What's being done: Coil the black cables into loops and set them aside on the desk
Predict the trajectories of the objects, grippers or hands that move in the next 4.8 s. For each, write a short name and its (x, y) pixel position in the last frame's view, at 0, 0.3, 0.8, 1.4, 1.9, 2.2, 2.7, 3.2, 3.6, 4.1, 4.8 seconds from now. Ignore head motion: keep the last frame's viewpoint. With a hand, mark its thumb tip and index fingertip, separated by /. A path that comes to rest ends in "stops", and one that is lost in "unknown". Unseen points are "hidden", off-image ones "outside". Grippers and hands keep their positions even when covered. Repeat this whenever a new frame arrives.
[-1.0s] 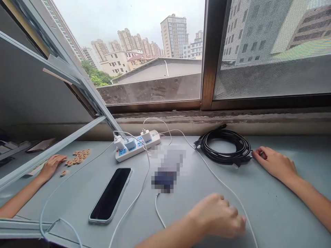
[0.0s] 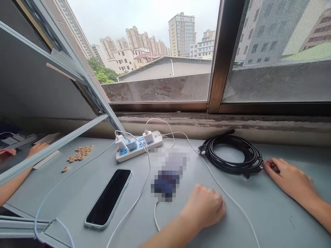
left hand: (219, 203)/(212, 209) (215, 202)/(210, 207) (218, 218)/(213, 212) (221, 214)/(213, 213) (216, 214)/(212, 218) (211, 215)/(213, 221) (212, 214)/(213, 220) (213, 216)/(214, 222) (214, 217)/(215, 222) (213, 216)/(214, 221) (211, 213)/(212, 218)
right hand: (263, 164)/(268, 170) (263, 164)/(268, 170) (265, 165)/(270, 172) (270, 169)/(273, 172) (275, 169)/(277, 174) (276, 168)/(277, 174) (274, 168)/(274, 173) (273, 168)/(275, 173) (274, 168)/(275, 173) (273, 168)/(274, 173) (270, 167)/(271, 172)

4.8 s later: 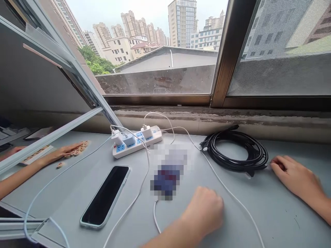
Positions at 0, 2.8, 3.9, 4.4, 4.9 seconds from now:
left hand: (212, 211)/(213, 215) (205, 193)/(203, 195) (204, 191)/(206, 194) (206, 193)/(208, 196) (205, 187)/(206, 192)
right hand: (272, 163)/(272, 168) (254, 158)/(251, 156) (258, 155)/(249, 149) (258, 157)/(251, 151) (264, 134)/(254, 138)

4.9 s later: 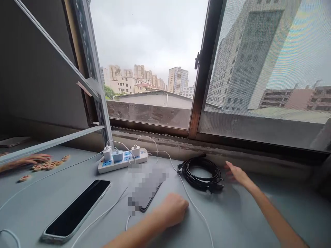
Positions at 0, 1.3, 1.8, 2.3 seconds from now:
bundle of coiled black cables: (202, 174) (202, 175) (201, 171) (220, 170)
left hand: (181, 208)/(182, 215) (183, 208)/(182, 214) (182, 201)/(182, 210) (182, 193)/(181, 201)
right hand: (228, 164)/(224, 168) (210, 174)/(214, 171) (211, 170)/(214, 169) (225, 164)/(228, 163)

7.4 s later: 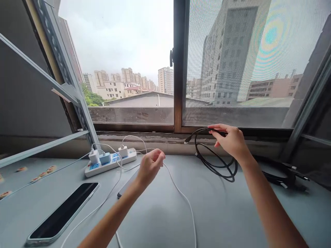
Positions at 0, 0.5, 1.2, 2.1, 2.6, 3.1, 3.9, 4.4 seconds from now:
black HDMI cable: (216, 153) (210, 168) (164, 139) (174, 130) (181, 143) (190, 143) (183, 138) (189, 119)
left hand: (163, 154)/(164, 160) (198, 151)/(200, 132) (145, 117)/(139, 132) (131, 114)/(122, 130) (147, 116)/(146, 137) (156, 122)/(155, 138) (131, 117)/(137, 125) (98, 115)/(108, 119)
right hand: (211, 132)/(208, 128) (198, 140)/(198, 133) (188, 146)/(191, 150) (212, 127)/(207, 125) (210, 127)/(211, 123) (224, 120)/(221, 114) (225, 120)/(223, 121) unknown

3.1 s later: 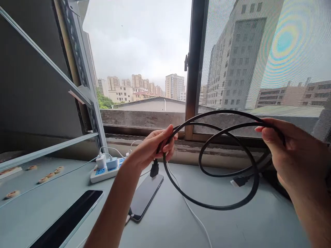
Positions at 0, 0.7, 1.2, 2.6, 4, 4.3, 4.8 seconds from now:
black HDMI cable: (217, 155) (204, 147) (210, 125) (208, 158) (220, 146) (214, 160) (207, 175)
left hand: (178, 127)/(174, 145) (146, 120)/(151, 129) (113, 116)/(122, 121) (162, 117)/(159, 129) (159, 124)/(142, 141) (183, 141)/(163, 154) (196, 150)/(193, 166)
right hand: (260, 128)/(254, 121) (260, 129)/(255, 130) unknown

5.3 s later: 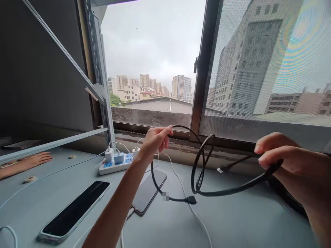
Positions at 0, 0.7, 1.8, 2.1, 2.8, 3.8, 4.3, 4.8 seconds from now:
black HDMI cable: (207, 165) (191, 147) (203, 183) (198, 175) (260, 157) (216, 180) (225, 188) (219, 171)
left hand: (173, 126)/(172, 137) (145, 114)/(149, 118) (212, 168)/(197, 155) (207, 160)/(195, 151) (171, 129)/(160, 146) (203, 140)/(204, 145) (198, 136)/(200, 138) (208, 147)/(208, 149)
right hand: (254, 158)/(258, 166) (264, 153)/(262, 145) (221, 157)/(217, 156) (215, 169)/(214, 158) (290, 126)/(287, 129) (238, 144)/(221, 142) (223, 175)/(203, 188) (235, 138)/(227, 145)

